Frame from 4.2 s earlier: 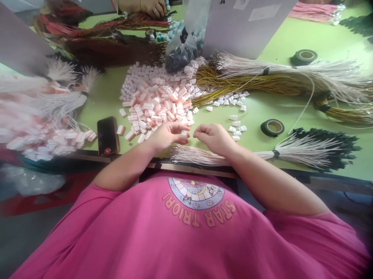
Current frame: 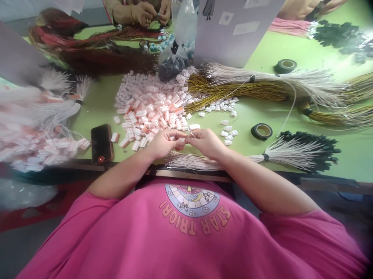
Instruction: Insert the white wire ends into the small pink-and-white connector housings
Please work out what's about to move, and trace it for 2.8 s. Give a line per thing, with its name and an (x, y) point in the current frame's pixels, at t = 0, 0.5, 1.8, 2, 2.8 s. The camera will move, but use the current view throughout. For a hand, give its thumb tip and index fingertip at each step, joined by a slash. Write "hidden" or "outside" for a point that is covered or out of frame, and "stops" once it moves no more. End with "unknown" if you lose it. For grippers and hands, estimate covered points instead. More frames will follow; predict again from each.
pink-and-white connector housing: (182, 140) (194, 125) (198, 125) (198, 125) hidden
pink-and-white connector housing: hidden (172, 129) (180, 138) (180, 138) (199, 122)
thin white wire: (191, 135) (198, 138) (188, 139) (188, 138) (198, 138)
left hand: (188, 143)/(187, 139) (178, 135)/(177, 126) (184, 141)/(183, 135) (184, 142)/(184, 136) (154, 128)/(158, 121)
right hand: (186, 140)/(186, 146) (200, 126)/(198, 130) (192, 139)/(194, 144) (192, 139)/(195, 144) (207, 121)/(205, 128)

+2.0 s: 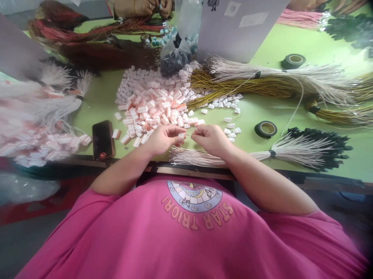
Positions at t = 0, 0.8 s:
pink-and-white connector housing: (182, 136) (202, 119)
thin white wire: (190, 136) (200, 135)
left hand: (185, 140)/(186, 133) (156, 125)/(159, 117)
right hand: (194, 136)/(196, 142) (209, 119)/(207, 125)

